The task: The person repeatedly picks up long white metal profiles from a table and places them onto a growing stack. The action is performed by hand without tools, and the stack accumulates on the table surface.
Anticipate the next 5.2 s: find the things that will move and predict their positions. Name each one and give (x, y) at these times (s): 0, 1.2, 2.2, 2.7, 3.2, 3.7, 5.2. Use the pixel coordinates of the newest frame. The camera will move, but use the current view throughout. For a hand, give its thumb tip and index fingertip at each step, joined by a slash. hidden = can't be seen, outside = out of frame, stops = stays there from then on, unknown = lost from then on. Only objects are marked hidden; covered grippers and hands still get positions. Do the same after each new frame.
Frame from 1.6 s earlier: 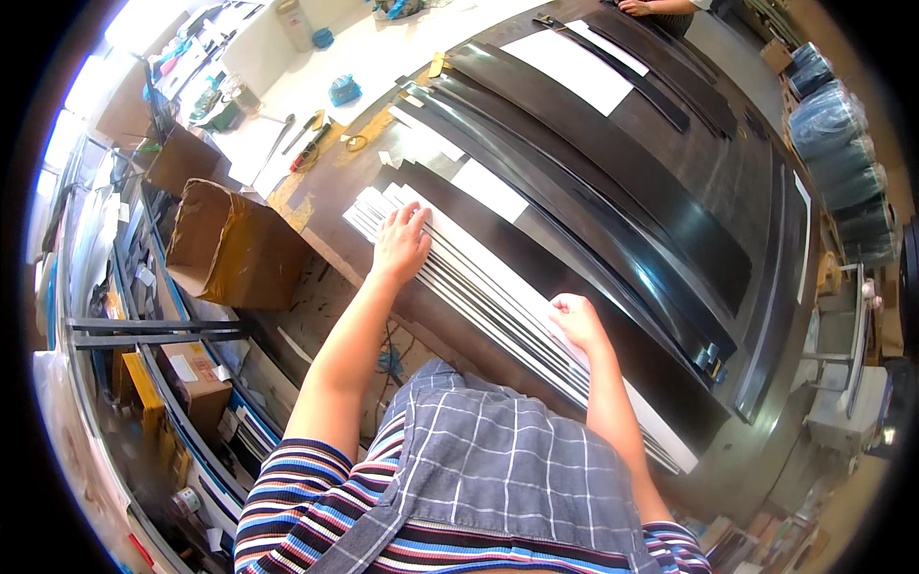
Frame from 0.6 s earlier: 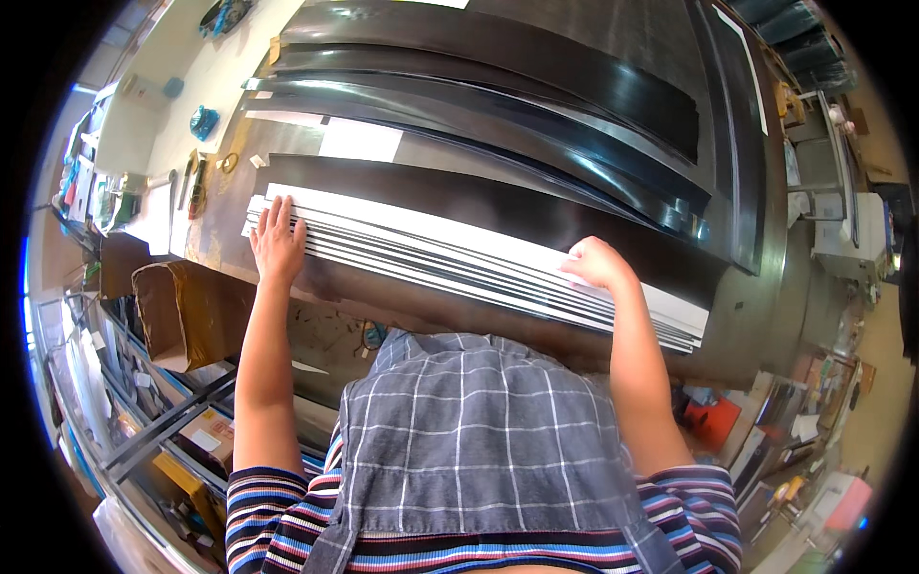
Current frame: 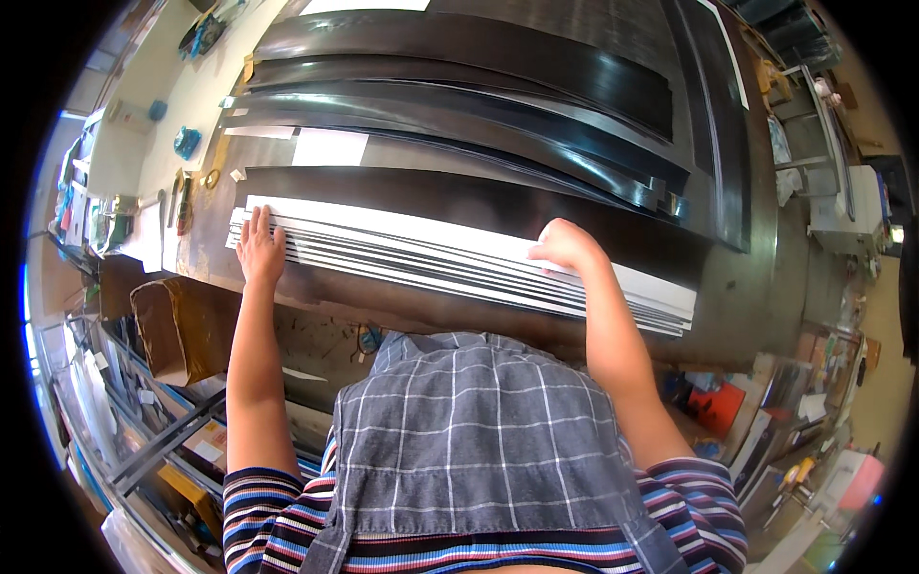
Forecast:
stack of white strips and black sheets: (424, 245) (478, 254) (524, 262) (506, 253) (460, 251) (472, 261) (440, 258)
left hand: (277, 230)/(264, 207) (468, 238)/(445, 241) (531, 260)/(516, 257) (464, 206)/(453, 172) (444, 215)/(439, 182) (435, 226)/(442, 206) (392, 247)/(389, 236)
right hand: (532, 257)/(544, 259) (644, 284)/(651, 282) (666, 296)/(678, 302) (629, 242)/(653, 213) (599, 249)/(611, 212) (626, 260)/(628, 244) (658, 295)/(664, 292)

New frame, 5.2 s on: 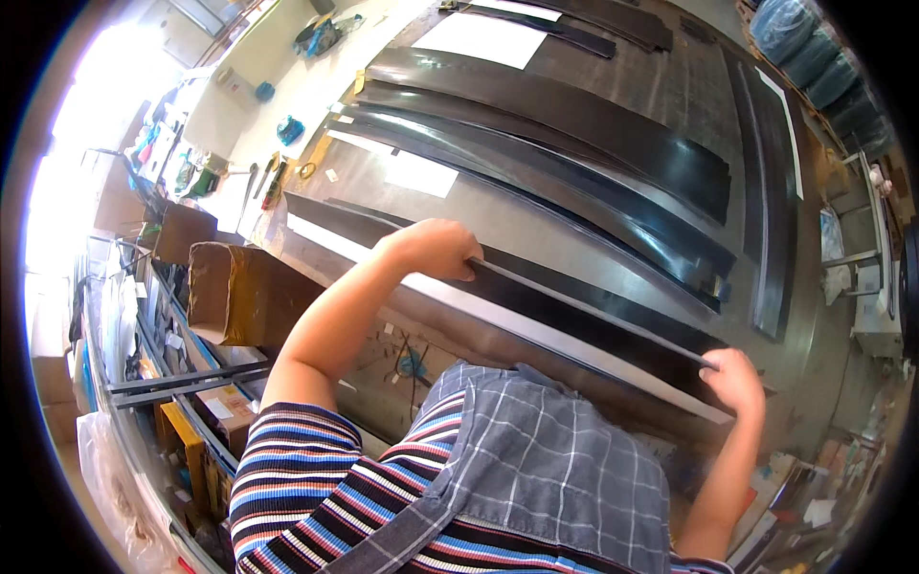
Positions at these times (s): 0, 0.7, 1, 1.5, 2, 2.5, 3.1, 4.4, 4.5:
stack of white strips and black sheets: (510, 298) (539, 309) (541, 327) (513, 308) (496, 302) (525, 319) (563, 331) stops
wide glossy black sheet: (574, 112) (574, 112) (574, 112) (574, 112) (574, 112) (574, 112) (574, 112) (587, 126) (589, 127)
left hand: (468, 277)/(467, 266) (471, 267)/(484, 240) (440, 276)/(445, 265) (445, 278)/(465, 271) (408, 242)/(410, 206) (313, 225)/(303, 216) (482, 327)/(520, 264) (545, 336)/(529, 303) (542, 333)/(527, 302)
right hand: (705, 375)/(711, 373) (681, 350)/(683, 336) (706, 393)/(704, 383) (705, 383)/(698, 374) (707, 353)/(725, 343) (705, 386)/(717, 393) (658, 322)/(676, 301) (732, 185)/(719, 187) (731, 184)/(719, 188)

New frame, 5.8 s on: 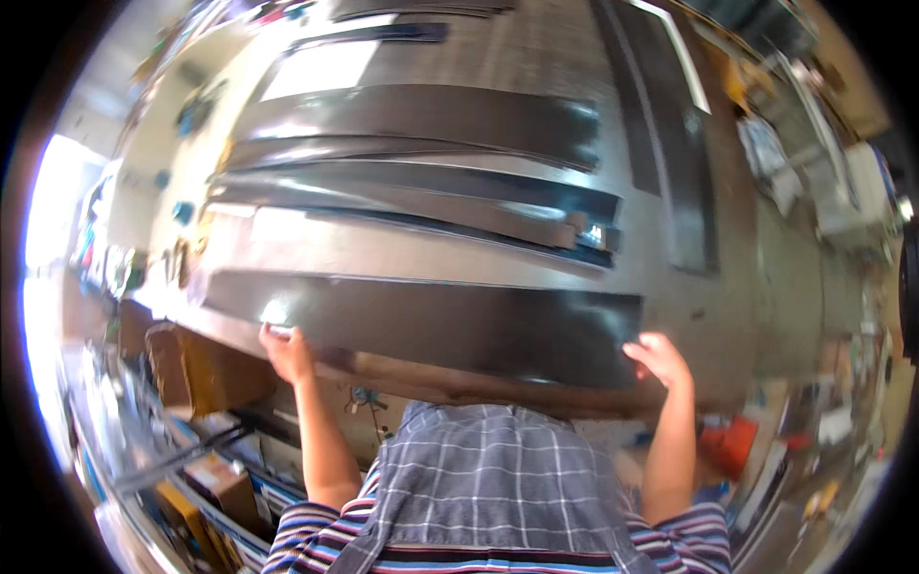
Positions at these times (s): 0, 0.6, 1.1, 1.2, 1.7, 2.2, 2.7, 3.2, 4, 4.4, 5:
wide glossy black sheet: (431, 327) (403, 293) stops
long white strip: (402, 205) (400, 207) (381, 200) (378, 204) (368, 197) (434, 299) (380, 295) (385, 296) (363, 310) (359, 312) (368, 324)
left hand: (291, 332)/(264, 324) (409, 324)/(402, 306) (468, 319)/(468, 305) (474, 318)/(473, 304) (441, 284)/(463, 277) (272, 258)/(278, 238) (266, 285)/(264, 267) (269, 317)/(260, 307) (254, 315)/(241, 304) (241, 312)/(236, 303) (236, 314)/(233, 302)
right hand: (628, 350)/(639, 358) (562, 247)/(573, 254) (557, 236)/(574, 246) (555, 239)/(574, 249) (530, 287)/(520, 277) (659, 371)/(652, 351) (368, 314)/(369, 300) (350, 299)/(354, 299) (330, 309)/(333, 312) (330, 308)/(334, 310) (433, 339)/(448, 341)

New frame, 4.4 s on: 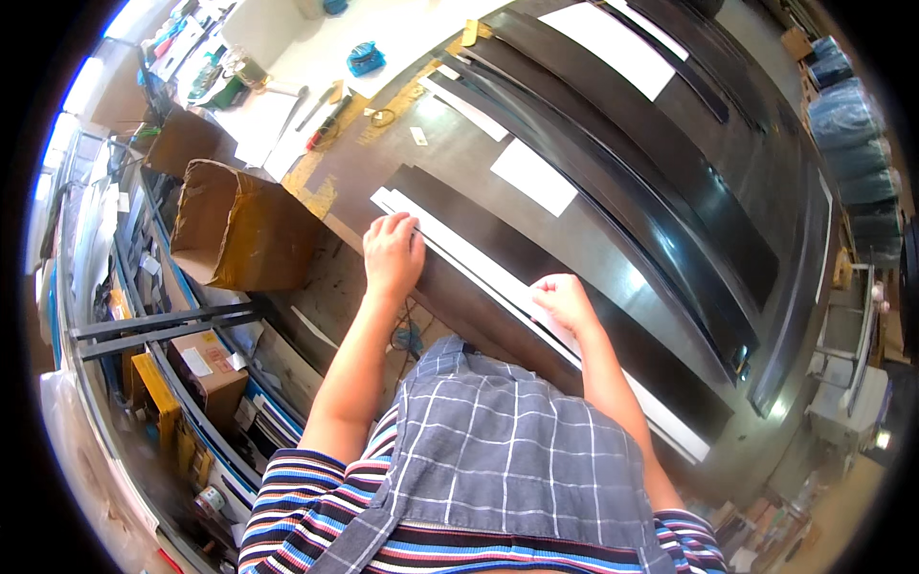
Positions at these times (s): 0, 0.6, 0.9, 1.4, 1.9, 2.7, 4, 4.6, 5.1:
long white strip: (517, 294) (532, 315) (538, 318) (540, 322) (539, 321) (553, 326) (585, 357) (561, 350) (561, 350)
wide glossy black sheet: (668, 141) (668, 141) (668, 141) (668, 141) (668, 141) (668, 141) (668, 141) (668, 141) (636, 161)
left hand: (419, 237)/(417, 221) (405, 233)/(408, 216) (403, 233)/(406, 214) (401, 230)/(404, 213) (473, 264)/(476, 249) (529, 295)/(514, 290) (613, 384)/(605, 372) (602, 371)/(594, 368) (602, 364)/(596, 366)
right hand: (532, 294)/(532, 296) (616, 375)/(622, 380) (614, 374)/(622, 379) (611, 373)/(619, 377) (602, 365)/(610, 368) (665, 410)/(671, 415) (679, 433)/(677, 437) (748, 272)/(734, 265) (750, 252)/(733, 250)

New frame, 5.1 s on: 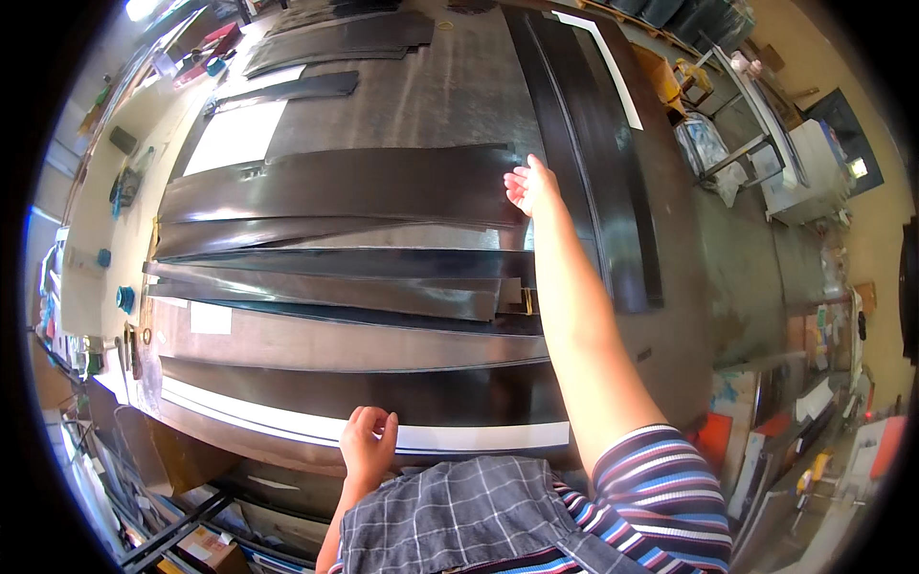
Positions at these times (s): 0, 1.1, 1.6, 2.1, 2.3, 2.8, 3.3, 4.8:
wide glossy black sheet: (345, 184) (379, 241) (369, 393) (362, 399) stops
long white strip: (330, 288) (330, 288) (330, 288) (330, 288) (324, 285) (307, 286) (308, 351) (279, 385)
left hand: (392, 416)/(384, 422) (329, 334)/(325, 323) (257, 387)/(240, 385) (325, 397)/(308, 378) (332, 406)/(316, 387) (369, 390)/(357, 372) (273, 359)/(305, 325) (239, 402)/(220, 382)
right hand: (531, 154)/(515, 169) (571, 250)/(580, 258) (583, 379)/(596, 385) (518, 285)/(507, 286) (507, 276)/(500, 276) (468, 284)/(470, 285) (451, 428)/(439, 417) (295, 382)/(299, 381)

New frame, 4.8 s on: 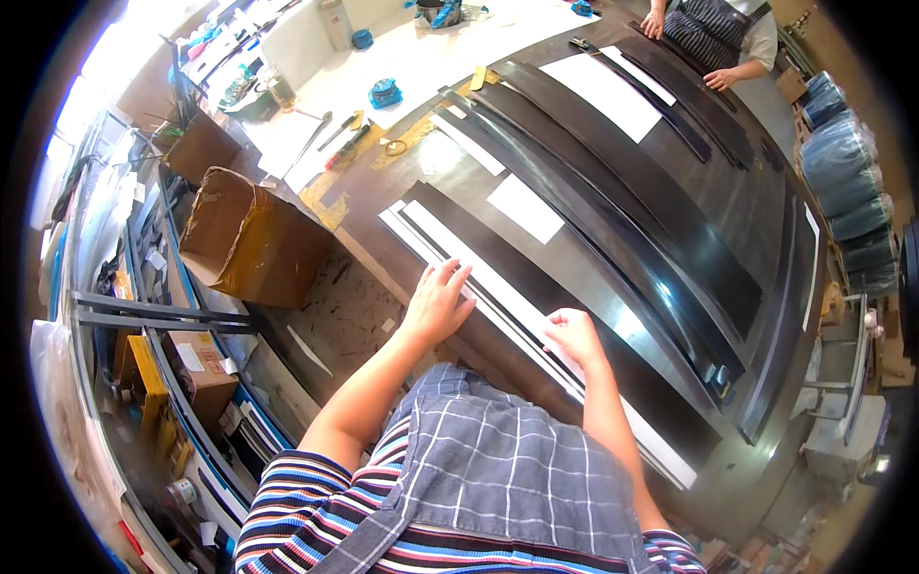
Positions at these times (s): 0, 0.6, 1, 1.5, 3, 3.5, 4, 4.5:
long white strip: (534, 320) (528, 321) (528, 322) (518, 322) (542, 356) (527, 357) (519, 349) (510, 337)
left hand: (472, 301)/(469, 268) (461, 285)/(452, 254) (457, 279)/(445, 248) (428, 251)/(429, 236) (557, 363)/(551, 357) (528, 351)/(517, 343) (563, 387)/(550, 372) (550, 377)/(542, 369)
right hand: (544, 328)/(544, 329) (542, 326)/(540, 331) (540, 326)/(539, 329) (566, 358)/(566, 360) (607, 406)/(612, 412) (638, 446)/(646, 451) (628, 436)/(638, 442) (640, 452)/(650, 455)

